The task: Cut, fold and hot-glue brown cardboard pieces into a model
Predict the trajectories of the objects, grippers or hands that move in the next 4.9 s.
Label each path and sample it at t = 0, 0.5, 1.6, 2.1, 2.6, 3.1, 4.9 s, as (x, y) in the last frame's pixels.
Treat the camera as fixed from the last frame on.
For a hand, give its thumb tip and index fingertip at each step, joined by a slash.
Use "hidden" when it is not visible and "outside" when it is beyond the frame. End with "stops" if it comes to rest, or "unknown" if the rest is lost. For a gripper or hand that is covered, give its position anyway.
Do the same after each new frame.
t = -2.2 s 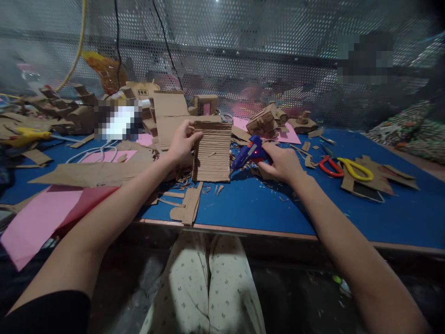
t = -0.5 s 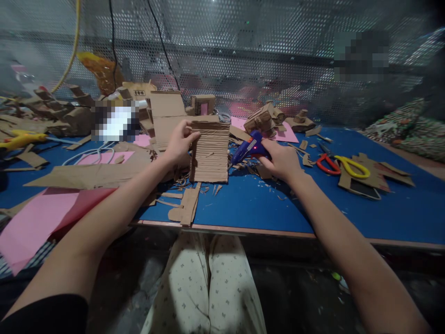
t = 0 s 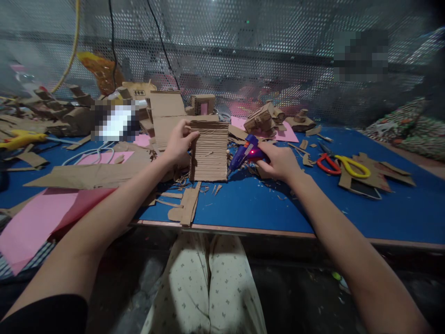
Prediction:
corrugated cardboard model: (209, 151) (209, 151) (201, 127) (199, 126) (198, 128) (217, 143) (206, 164)
blue hot glue gun: (249, 152) (250, 151) (277, 143) (277, 148) (270, 155) (272, 153) (282, 151)
creased rectangular cardboard sheet: (238, 134) (238, 134) (238, 134) (238, 134) (238, 134) (238, 134) (211, 65)
left hand: (199, 134)/(195, 127) (199, 134)/(195, 128) (182, 130)/(175, 128) (184, 132)/(174, 126) (183, 134)/(174, 130) (195, 149)/(191, 142) (216, 53)/(210, 65)
right hand: (256, 159)/(254, 149) (256, 157)/(255, 145) (272, 150)/(288, 148) (274, 152)/(287, 153) (273, 150)/(288, 155) (284, 144)/(286, 146) (307, 131)/(301, 137)

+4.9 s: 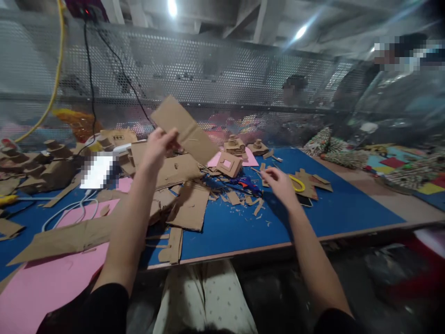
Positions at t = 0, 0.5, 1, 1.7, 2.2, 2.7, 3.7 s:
creased rectangular cardboard sheet: (185, 131) (158, 134) (164, 131) (182, 126) (192, 122) (194, 122) (201, 127)
red and yellow handled scissors: (296, 184) (296, 174) (296, 163) (221, 180) (222, 185) stops
left hand: (188, 133)/(184, 136) (153, 131)/(145, 131) (162, 135)/(156, 135) (184, 135)/(174, 134) (191, 133)/(182, 127) (196, 139)/(188, 127) (200, 143)/(193, 131)

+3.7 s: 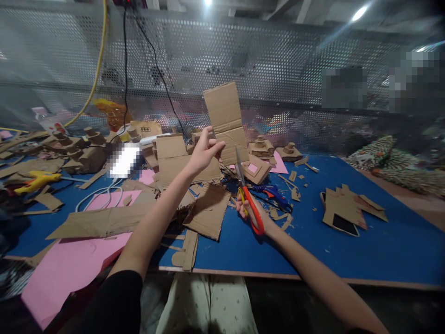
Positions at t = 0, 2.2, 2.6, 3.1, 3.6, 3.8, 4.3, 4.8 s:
creased rectangular cardboard sheet: (227, 123) (228, 123) (227, 123) (227, 122) (223, 122) (228, 126) (235, 133) (231, 131)
left hand: (227, 143)/(220, 128) (226, 143)/(219, 125) (227, 143)/(219, 126) (226, 143)/(221, 127) (224, 142)/(218, 128) (227, 145)/(222, 131) (235, 152)/(228, 139) (230, 146)/(223, 142)

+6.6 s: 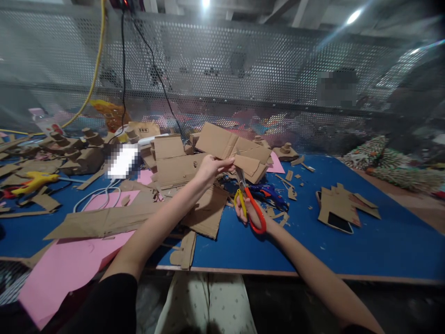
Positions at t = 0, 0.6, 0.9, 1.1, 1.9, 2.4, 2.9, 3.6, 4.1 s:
creased rectangular cardboard sheet: (233, 147) (229, 153) (229, 153) (230, 151) (232, 154) (232, 154) (230, 147) (227, 137) (226, 135)
right hand: (246, 198)/(238, 206) (245, 198)/(239, 206) (247, 201)/(239, 209) (252, 206)/(237, 208) (241, 200)/(238, 208) (238, 200)/(238, 209) (240, 198)/(239, 206) (245, 202)/(229, 208) (245, 201)/(232, 207)

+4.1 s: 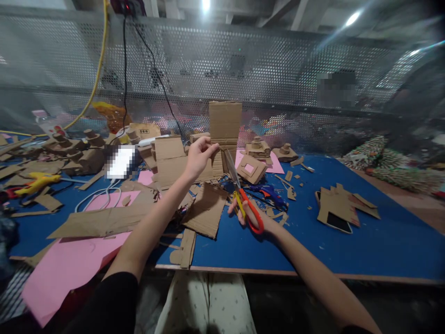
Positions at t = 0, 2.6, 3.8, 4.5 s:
creased rectangular cardboard sheet: (225, 135) (223, 138) (227, 142) (213, 135)
left hand: (219, 145)/(214, 146) (224, 150)/(221, 144) (227, 153)/(222, 152) (215, 146)/(210, 145)

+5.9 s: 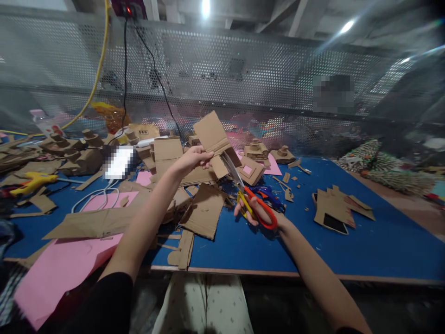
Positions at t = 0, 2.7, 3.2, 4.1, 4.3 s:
creased rectangular cardboard sheet: (217, 144) (212, 152) (196, 169) stops
red and yellow handled scissors: (245, 193) (247, 198) (235, 211) (237, 209) (238, 208)
left hand: (217, 154)/(210, 160) (212, 161)/(207, 167) (199, 174)/(193, 184) (203, 175)/(200, 185) (204, 176)/(201, 186)
right hand: (252, 197)/(241, 206) (257, 199)/(239, 214) (242, 216)/(229, 229) (244, 211)/(236, 224) (239, 214)/(235, 221)

